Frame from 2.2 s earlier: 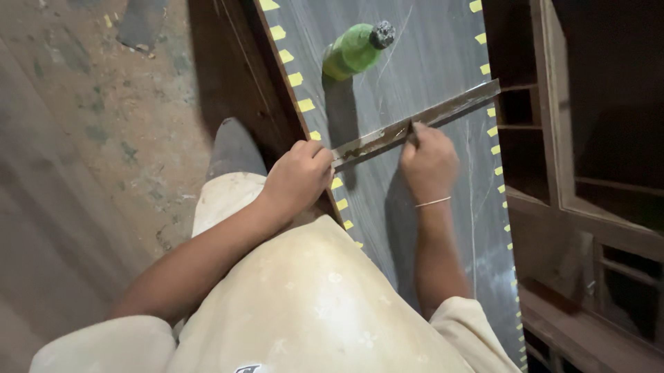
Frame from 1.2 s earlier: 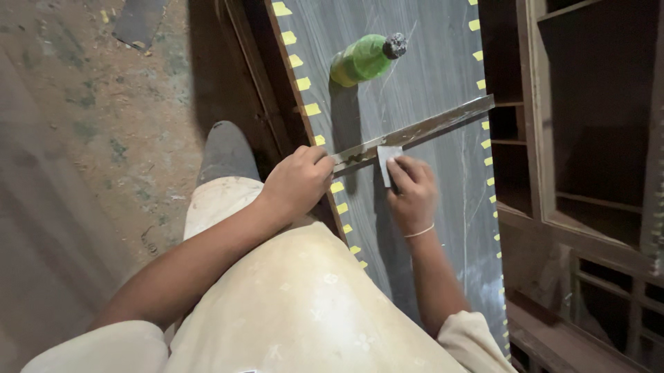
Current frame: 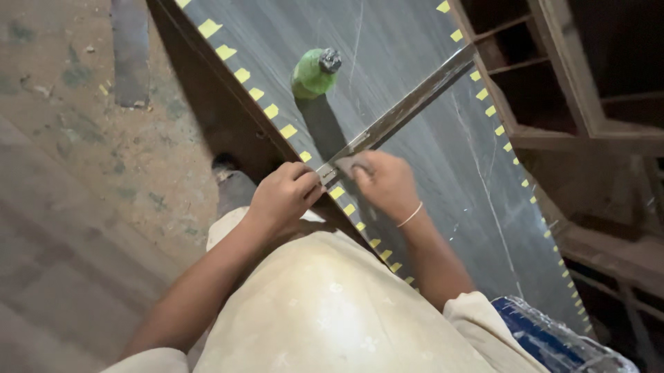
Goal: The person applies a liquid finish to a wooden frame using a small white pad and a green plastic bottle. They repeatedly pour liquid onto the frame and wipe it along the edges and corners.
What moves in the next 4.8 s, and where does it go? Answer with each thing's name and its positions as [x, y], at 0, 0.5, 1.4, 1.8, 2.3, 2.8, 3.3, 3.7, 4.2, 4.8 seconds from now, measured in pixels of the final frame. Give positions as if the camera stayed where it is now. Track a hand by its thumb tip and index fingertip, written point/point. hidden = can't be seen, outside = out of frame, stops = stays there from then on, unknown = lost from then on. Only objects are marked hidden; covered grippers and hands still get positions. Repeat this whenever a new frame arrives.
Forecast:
small white pad: [350, 166] [390, 138] [379, 131] [378, 141] [418, 104] [363, 146] hidden hidden hidden hidden
left hand: [321, 191]/[315, 186] [316, 187]/[314, 178] [311, 177]/[314, 177] [312, 178]/[318, 171] [313, 176]/[315, 172] [318, 171]/[322, 166] [400, 127]/[398, 124] [402, 125]/[400, 123] [401, 126]/[398, 126] [408, 114]/[403, 121]
right hand: [357, 170]/[353, 160] [393, 140]/[396, 137] [382, 144]/[375, 129] [382, 149]/[380, 141] [424, 117]/[417, 103] [369, 165]/[363, 145] [367, 158]/[366, 150] [331, 188]/[334, 171] [342, 194]/[345, 194] [351, 170]/[355, 165]

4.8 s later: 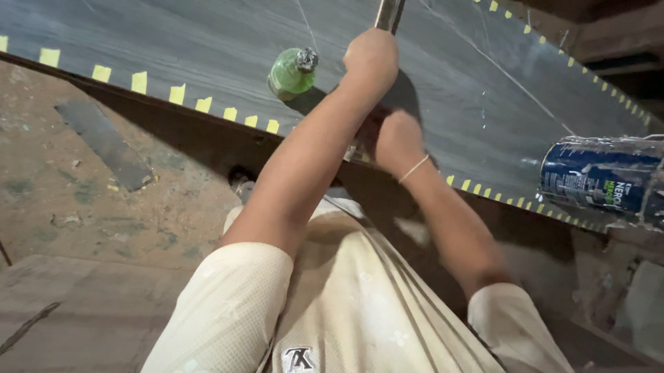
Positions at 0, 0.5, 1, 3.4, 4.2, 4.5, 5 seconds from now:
small white pad: hidden hidden [410, 152] [356, 133] [354, 152] [407, 116] [372, 119]
green plastic bottle: [293, 74] [293, 74] [293, 74] [293, 74] [295, 69] [286, 71] [199, 121]
long dark glossy strip: [377, 47] [378, 46] [381, 30] [148, 65] [168, 23] stops
left hand: [382, 39]/[379, 48] [384, 41]/[379, 47] [383, 52]/[382, 50] [175, 33]/[182, 28] [253, 67]/[303, 66] [242, 65]/[281, 59] [157, 137]/[184, 118]
right hand: [365, 127]/[365, 120] [364, 133]/[363, 122] [400, 151]/[404, 140] [375, 136]/[361, 126] [366, 160]/[360, 148] [406, 119]/[404, 106] [381, 120]/[370, 115]

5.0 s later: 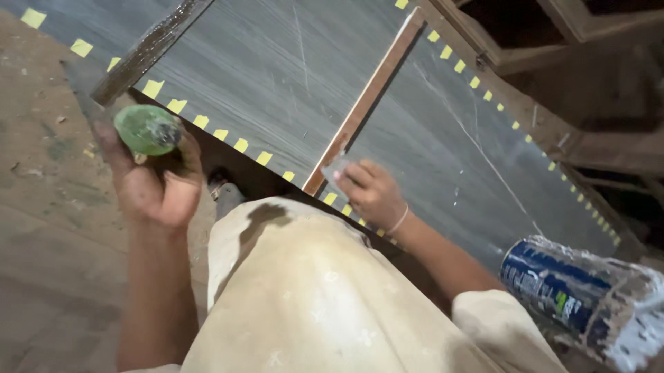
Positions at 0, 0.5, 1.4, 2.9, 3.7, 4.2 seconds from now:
small white pad: [337, 173] [363, 156] [415, 153] [418, 149] [416, 35] [426, 22]
green plastic bottle: [147, 131] [254, 119] [352, 63] outside [314, 28] [310, 33]
left hand: [102, 133]/[140, 122] [227, 118]/[239, 110] [359, 62]/[335, 53] outside [276, 20]/[310, 22] [280, 75]/[295, 71]
right hand: [347, 176]/[336, 168] [374, 168]/[368, 160] [417, 156]/[417, 146] [419, 151]/[416, 143] [439, 41]/[425, 39] [447, 26]/[435, 22]

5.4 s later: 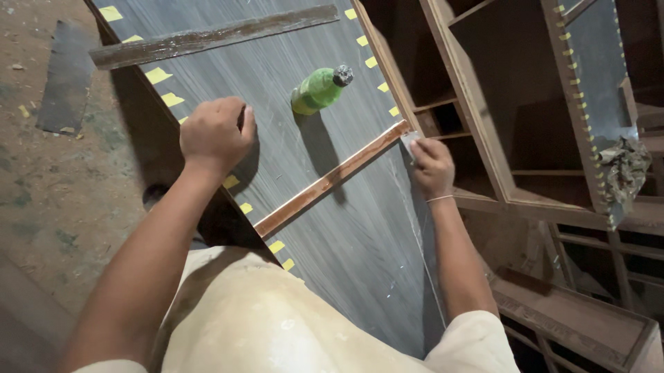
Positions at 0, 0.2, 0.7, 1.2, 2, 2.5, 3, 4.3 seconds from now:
small white pad: [412, 143] [405, 135] [402, 138] [411, 128] [394, 138] [361, 187] [359, 175] [380, 159]
right hand: [417, 158]/[411, 141] [414, 152]/[408, 138] [410, 149]/[401, 135] [410, 132]/[408, 126] [398, 141]/[395, 134] [360, 187]/[359, 178] [356, 174]/[365, 168] [386, 166]/[380, 161]

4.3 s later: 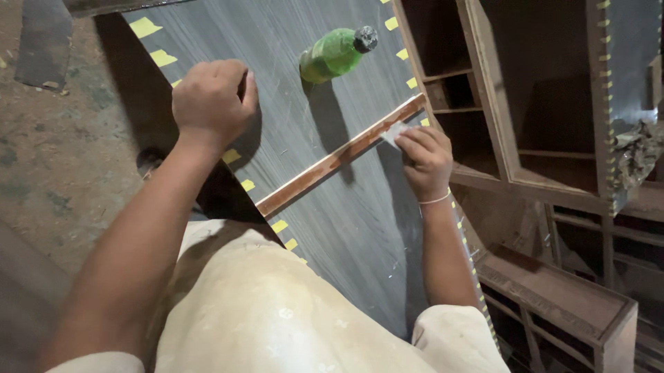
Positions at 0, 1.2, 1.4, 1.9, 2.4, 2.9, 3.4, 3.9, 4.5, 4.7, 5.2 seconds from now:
small white pad: [395, 136] [409, 123] [392, 131] [398, 138] [422, 110] [395, 131] [404, 135] [394, 148] [360, 149] [376, 139] [386, 133]
right hand: [401, 144]/[395, 138] [406, 143]/[400, 131] [398, 147]/[392, 136] [411, 148]/[405, 134] [422, 120]/[417, 106] [389, 142]/[385, 128] [405, 141]/[411, 127] [394, 155]/[397, 140] [364, 167]/[362, 147] [370, 164]/[369, 141] [380, 152]/[381, 131]

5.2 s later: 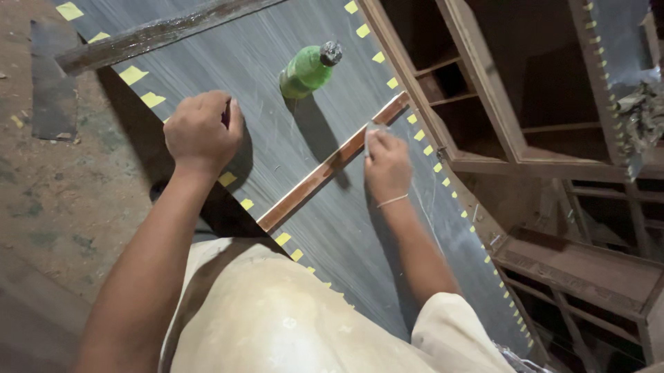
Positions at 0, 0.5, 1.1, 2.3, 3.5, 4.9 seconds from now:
small white pad: [373, 136] [374, 134] [377, 129] [364, 174] [318, 180] [327, 199]
left hand: [233, 103]/[228, 103] [234, 103]/[228, 104] [232, 103]/[227, 104] [231, 102]/[225, 104] [236, 114]/[229, 116] [297, 106]/[289, 39]
right hand: [371, 154]/[368, 134] [373, 148]/[373, 127] [376, 139]/[375, 122] [367, 173]/[370, 168] [320, 182]/[318, 170] [331, 195]/[339, 192]

